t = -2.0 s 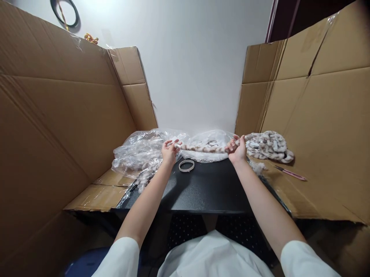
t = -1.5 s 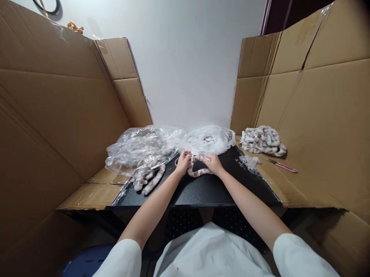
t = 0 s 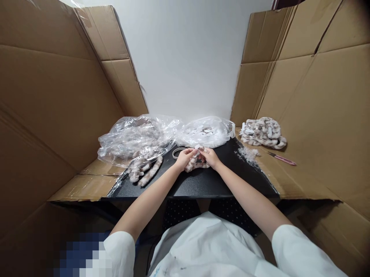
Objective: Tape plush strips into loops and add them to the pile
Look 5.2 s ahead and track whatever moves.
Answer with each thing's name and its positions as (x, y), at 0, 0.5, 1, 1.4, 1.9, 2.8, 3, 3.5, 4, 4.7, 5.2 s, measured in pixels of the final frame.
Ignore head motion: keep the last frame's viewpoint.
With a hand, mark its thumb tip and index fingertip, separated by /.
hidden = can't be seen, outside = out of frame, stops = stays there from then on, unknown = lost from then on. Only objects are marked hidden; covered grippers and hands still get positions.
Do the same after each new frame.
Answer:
brown and white plush strip: (197, 162) (196, 163) (196, 163) (194, 161) (192, 163) (198, 165) (198, 167) (200, 167) (204, 164) stops
thin tape roll: (178, 153) (178, 153) (178, 153) (178, 153) hidden hidden hidden (182, 150) (191, 151) (193, 148) (193, 147)
left hand: (198, 150)/(197, 152) (194, 147)/(194, 150) (198, 151)/(196, 149) (197, 151)/(195, 148) (184, 140)/(187, 141) (193, 150)/(193, 153) (195, 155)/(194, 158) (184, 150)/(185, 148) (189, 149)/(189, 152) (197, 154)/(199, 151) (197, 155)/(199, 151)
right hand: (198, 149)/(200, 156) (198, 151)/(198, 150) (197, 152)/(197, 150) (197, 151)/(198, 150) (195, 152)/(198, 153) (195, 160)/(192, 155) (195, 162)/(193, 160) (205, 156)/(203, 157) (194, 157)/(196, 153) (197, 152)/(199, 154) (198, 151)/(200, 152)

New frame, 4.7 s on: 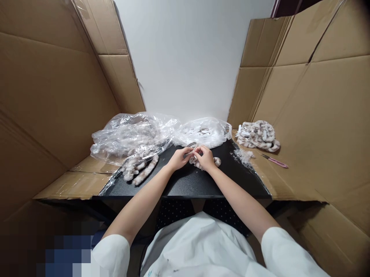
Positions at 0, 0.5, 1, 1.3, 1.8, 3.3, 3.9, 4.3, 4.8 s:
thin tape roll: (190, 148) (190, 147) (190, 147) (190, 148) (190, 148) (186, 145) (187, 141) (186, 146) (175, 157)
left hand: (193, 154)/(195, 151) (193, 155)/(196, 152) (193, 154)/(195, 151) (193, 155)/(195, 152) (192, 154)/(195, 152) (187, 149)/(182, 156) (192, 146)/(190, 151) (189, 147)/(187, 154) (180, 150)/(178, 157)
right hand: (194, 152)/(195, 154) (195, 152)/(197, 152) (195, 152)/(196, 151) (195, 153)/(196, 153) (195, 153)/(196, 152) (205, 155)/(214, 150) (195, 146)/(200, 149) (195, 148)/(199, 151) (202, 157)/(205, 163)

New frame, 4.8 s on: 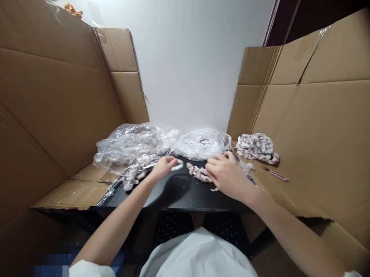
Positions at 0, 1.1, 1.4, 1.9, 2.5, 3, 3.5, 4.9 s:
brown and white plush strip: (200, 174) (201, 169) (202, 168) (207, 167) (202, 166) (205, 164) (205, 163) (212, 165)
left hand: (182, 157)/(180, 164) (198, 163)/(195, 166) (199, 165)/(195, 168) (199, 159)/(196, 166) (202, 162)/(197, 162) (201, 159)/(199, 162) (202, 160)/(202, 157) (205, 166)/(203, 165)
right hand: (203, 165)/(206, 171) (201, 167)/(201, 149) (202, 164)/(201, 148) (210, 153)/(208, 153) (199, 162)/(199, 155) (199, 163)/(200, 157) (202, 164)/(200, 156) (202, 161)/(200, 156)

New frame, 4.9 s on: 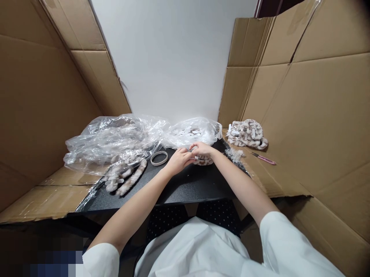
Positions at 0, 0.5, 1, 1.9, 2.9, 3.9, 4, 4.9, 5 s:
brown and white plush strip: (201, 160) (197, 162) (197, 164) (194, 166) (192, 163) (187, 160) (187, 159) (191, 166) (191, 166)
left hand: (195, 160)/(193, 159) (191, 158)/(191, 158) (192, 157)/(191, 160) (191, 155)/(185, 155) (190, 157)/(185, 158) (187, 153)/(184, 152) (187, 153)/(184, 152) (188, 160)/(189, 158) (189, 161)/(188, 158)
right hand: (193, 156)/(190, 150) (190, 153)/(191, 149) (190, 153)/(192, 148) (188, 154)/(191, 149) (189, 152)/(191, 149) (189, 157)/(188, 154) (189, 158)/(187, 155) (190, 160)/(186, 157) (189, 160)/(186, 157)

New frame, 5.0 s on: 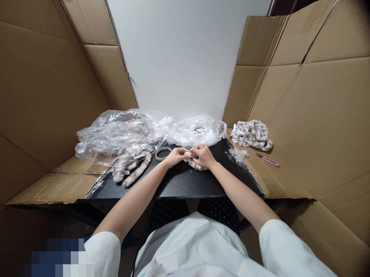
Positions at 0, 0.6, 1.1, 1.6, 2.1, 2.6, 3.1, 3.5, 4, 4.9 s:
right hand: (192, 157)/(189, 154) (191, 158)/(193, 155) (193, 152)/(192, 155) (194, 153)/(194, 155) (194, 156)/(191, 146) (194, 152)/(195, 151) (196, 152)/(192, 152) (193, 152)/(192, 152) (191, 154)/(192, 155) (191, 155)/(192, 159)

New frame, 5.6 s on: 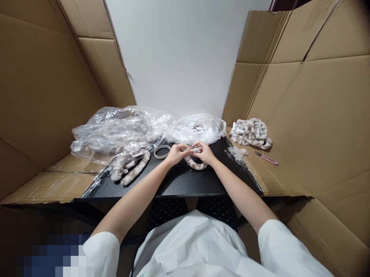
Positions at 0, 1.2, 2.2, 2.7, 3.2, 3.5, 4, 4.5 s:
brown and white plush strip: (196, 162) (194, 166) (192, 159) (194, 154) (184, 143) (193, 149) (195, 154) (195, 153)
pink thread snips: (267, 158) (267, 158) (267, 158) (267, 158) (266, 158) (267, 155) (211, 148) (203, 154)
left hand: (193, 151)/(192, 150) (192, 150)/(189, 150) (185, 146)/(185, 147) (193, 151)/(190, 155) (186, 144)/(184, 144) (193, 149)/(192, 147) (198, 157)/(201, 153) (197, 155)/(199, 149)
right hand: (190, 154)/(193, 148) (189, 154)/(189, 156) (192, 146)/(195, 154) (198, 146)/(197, 142) (265, 159)/(271, 163) (267, 154)/(272, 159) (210, 146)/(216, 156) (199, 154)/(205, 160)

